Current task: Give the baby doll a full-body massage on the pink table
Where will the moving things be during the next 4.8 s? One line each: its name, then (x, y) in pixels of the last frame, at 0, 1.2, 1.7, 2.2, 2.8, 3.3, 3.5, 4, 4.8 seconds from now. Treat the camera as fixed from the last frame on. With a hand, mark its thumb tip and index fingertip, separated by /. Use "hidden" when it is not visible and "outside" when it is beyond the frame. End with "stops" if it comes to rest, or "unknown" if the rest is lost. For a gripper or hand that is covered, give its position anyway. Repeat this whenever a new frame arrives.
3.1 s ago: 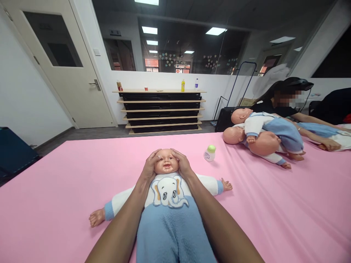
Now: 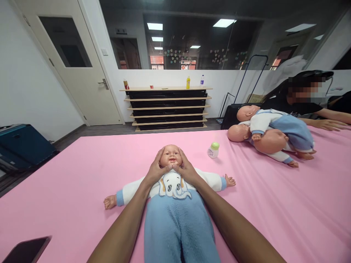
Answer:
left hand: (171, 167)/(164, 148) (172, 164)/(163, 147) (170, 160)/(163, 147) (169, 158)/(163, 147) (171, 160)/(163, 147) stops

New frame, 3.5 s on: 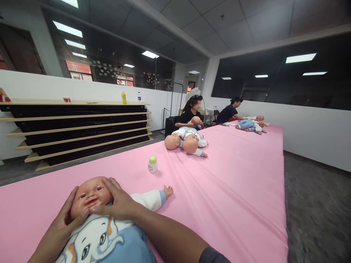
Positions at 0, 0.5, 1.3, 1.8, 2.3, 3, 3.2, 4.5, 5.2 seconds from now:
left hand: (91, 202)/(78, 186) (93, 204)/(78, 186) (88, 205)/(79, 187) (89, 204)/(79, 187) (90, 207)/(79, 187) (78, 210)/(78, 187) (85, 213)/(78, 186) (88, 211)/(77, 187) (86, 208)/(76, 188)
right hand: (91, 214)/(106, 177) (92, 211)/(106, 177) (99, 200)/(105, 178) (95, 207)/(107, 176) (93, 211)/(106, 178) (102, 199)/(106, 178) (97, 208)/(107, 177) stops

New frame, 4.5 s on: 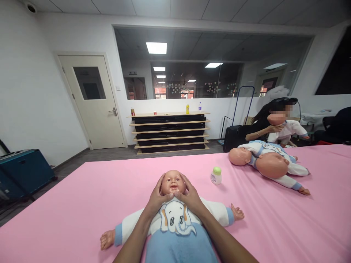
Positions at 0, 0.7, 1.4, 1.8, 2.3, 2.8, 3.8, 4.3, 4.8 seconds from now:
left hand: (172, 194)/(165, 174) (170, 191)/(164, 174) (172, 191)/(166, 174) (170, 190)/(166, 174) (172, 191)/(166, 174) (171, 192)/(165, 174) (171, 192)/(166, 174) (172, 193)/(166, 174) (167, 185)/(165, 174)
right hand: (177, 192)/(181, 174) (176, 193)/(182, 175) (175, 195)/(183, 173) (178, 190)/(182, 173) (175, 196)/(183, 173) (179, 188)/(182, 173) (175, 196)/(183, 174) (182, 183)/(182, 173) (176, 194)/(182, 174)

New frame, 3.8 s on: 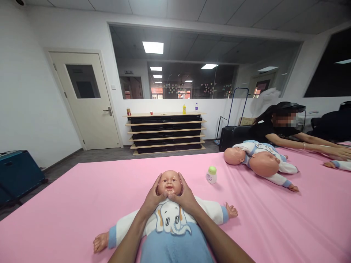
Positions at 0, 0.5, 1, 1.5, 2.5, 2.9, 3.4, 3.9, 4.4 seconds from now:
left hand: (167, 192)/(162, 174) (168, 193)/(162, 174) (163, 185)/(161, 174) (168, 193)/(162, 174) (169, 195)/(162, 174) (166, 190)/(162, 174) (167, 192)/(162, 174) (168, 193)/(162, 174) (164, 188)/(161, 174)
right hand: (171, 196)/(179, 173) (178, 183)/(178, 173) (172, 194)/(178, 174) (172, 194)/(179, 173) unknown

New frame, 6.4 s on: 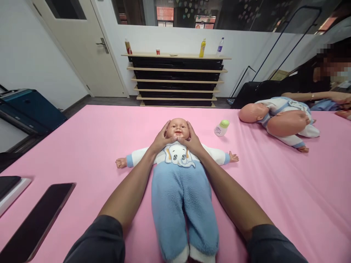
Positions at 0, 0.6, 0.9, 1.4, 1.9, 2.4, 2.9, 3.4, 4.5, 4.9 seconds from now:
right hand: (179, 139)/(189, 121) (186, 131)/(188, 122) (179, 140)/(190, 121) (190, 129)/(188, 122) (182, 136)/(189, 121) (181, 139)/(189, 121) (188, 131)/(188, 121) (186, 134)/(189, 122) (184, 136)/(189, 122) (182, 138)/(189, 122)

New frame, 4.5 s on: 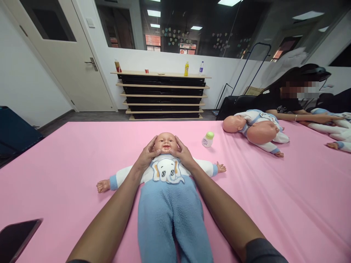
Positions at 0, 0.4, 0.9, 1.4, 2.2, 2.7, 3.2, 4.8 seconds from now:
baby doll in blue and white elephant onesie: (168, 190) (168, 190) (168, 190) (168, 191) (168, 188) (168, 194) (168, 203) (169, 189)
left hand: (161, 150)/(157, 136) (165, 154)/(158, 136) (165, 153)/(158, 136) (163, 150)/(158, 136) (156, 144)/(156, 137) (152, 150)/(150, 141) (175, 255)/(171, 221) (137, 161)/(135, 148)
right hand: (172, 150)/(176, 136) (169, 153)/(177, 136) (169, 154)/(177, 136) (174, 147)/(177, 137) (178, 143)/(176, 137) (186, 154)/(186, 146) (181, 243)/(179, 208) (199, 152)/(197, 143)

